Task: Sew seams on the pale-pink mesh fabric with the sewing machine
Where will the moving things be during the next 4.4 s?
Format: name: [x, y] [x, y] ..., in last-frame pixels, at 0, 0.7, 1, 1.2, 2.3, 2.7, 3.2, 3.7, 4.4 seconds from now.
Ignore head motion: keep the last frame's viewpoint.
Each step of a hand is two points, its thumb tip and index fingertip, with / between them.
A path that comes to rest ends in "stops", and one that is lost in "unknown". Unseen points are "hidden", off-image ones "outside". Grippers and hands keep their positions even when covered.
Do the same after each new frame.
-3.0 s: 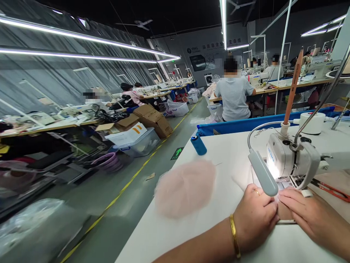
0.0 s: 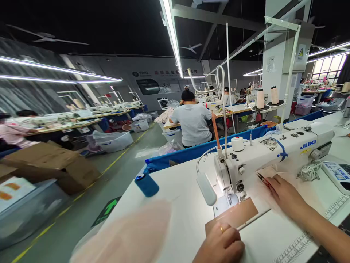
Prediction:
pale-pink mesh fabric piece: [268, 196] [277, 193] [279, 195] [272, 195] [239, 234] [242, 224] [237, 231] stops
left hand: [236, 245]/[241, 254] [251, 215]/[255, 213] [239, 229]/[244, 235] [240, 242]/[247, 247] [229, 252]/[224, 232] [234, 230]/[227, 239] [231, 223]/[229, 230] [233, 220]/[229, 227] [232, 220]/[231, 226]

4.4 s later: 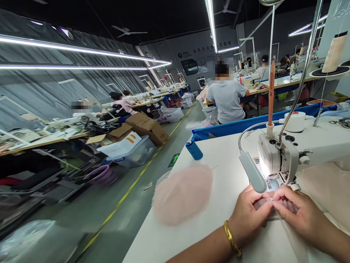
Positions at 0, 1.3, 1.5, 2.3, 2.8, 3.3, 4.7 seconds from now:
left hand: [275, 204]/[273, 208] [271, 204]/[266, 202] [273, 205]/[266, 205] [269, 206]/[271, 211] [269, 207]/[276, 214] [271, 211]/[277, 215] [275, 217]/[275, 223]
right hand: [273, 202]/[276, 210] [275, 198]/[274, 202] [275, 199]/[277, 209] [279, 210]/[278, 212] [281, 211]/[273, 207] [283, 211]/[279, 216] [291, 220]/[283, 226]

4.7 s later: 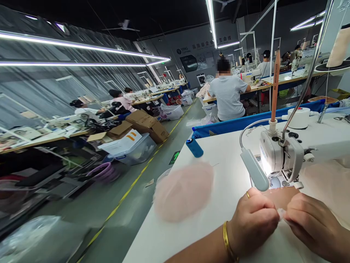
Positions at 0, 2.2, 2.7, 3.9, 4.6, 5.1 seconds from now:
right hand: [293, 217]/[285, 224] [288, 217]/[286, 220] [285, 219]/[288, 226] [285, 217]/[284, 222] [288, 213]/[286, 223] [276, 196]/[279, 208]

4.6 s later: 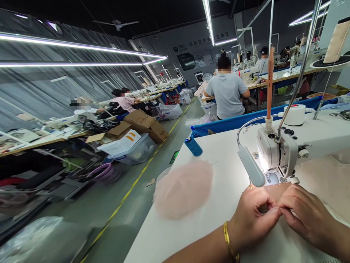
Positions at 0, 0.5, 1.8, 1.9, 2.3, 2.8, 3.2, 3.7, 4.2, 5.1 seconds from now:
pale-pink mesh fabric piece: [280, 216] [277, 215] [277, 204] [277, 204] [278, 200] [278, 197] [278, 197] [275, 196] [274, 186] [277, 197]
left hand: [277, 211]/[273, 216] [271, 208]/[261, 212] [270, 201]/[269, 206] [269, 200]/[269, 206] [272, 198]/[268, 201] [272, 198]/[269, 197] [272, 197]/[270, 193] [266, 216]/[266, 213] unknown
right hand: [285, 208]/[283, 218] [273, 193]/[277, 205] [285, 196]/[271, 196] [285, 195]/[272, 196] [285, 192]/[270, 188] [285, 189]/[270, 183] [284, 187]/[270, 181] [285, 209]/[278, 208] [282, 186]/[270, 186] [285, 210]/[292, 218]

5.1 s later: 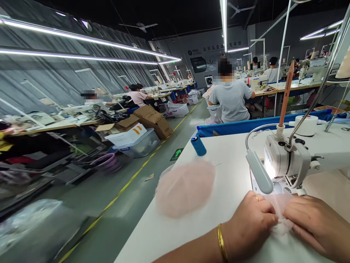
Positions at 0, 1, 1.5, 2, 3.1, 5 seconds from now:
pale-pink mesh fabric piece: [281, 207] [276, 196] [278, 204] [276, 202] [274, 195] [276, 206]
left hand: [271, 223]/[277, 227] [266, 199]/[272, 204] [268, 216]/[272, 222] [268, 209]/[269, 215] [265, 196]/[266, 199] [273, 223]/[271, 211]
right hand: [288, 222]/[295, 231] [286, 196]/[276, 197] [287, 215]/[288, 223] [292, 206]/[280, 209] [285, 197]/[273, 190] [285, 227]/[278, 217]

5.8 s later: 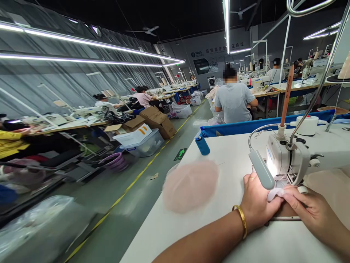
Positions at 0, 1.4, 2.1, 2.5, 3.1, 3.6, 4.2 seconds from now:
pale-pink mesh fabric piece: [277, 193] [283, 202] [279, 200] [277, 194] [280, 202] [278, 197] [277, 191]
left hand: [281, 197]/[273, 197] [277, 215]/[280, 218] [271, 204]/[272, 207] [276, 204]/[275, 201] [278, 219]/[279, 221] [272, 208]/[275, 212] [271, 199]/[272, 203]
right hand: [287, 196]/[277, 196] [287, 224]/[292, 228] [287, 205]/[278, 206] [283, 196]/[282, 204] [288, 212]/[289, 222] [290, 204]/[279, 206] [291, 197]/[277, 196]

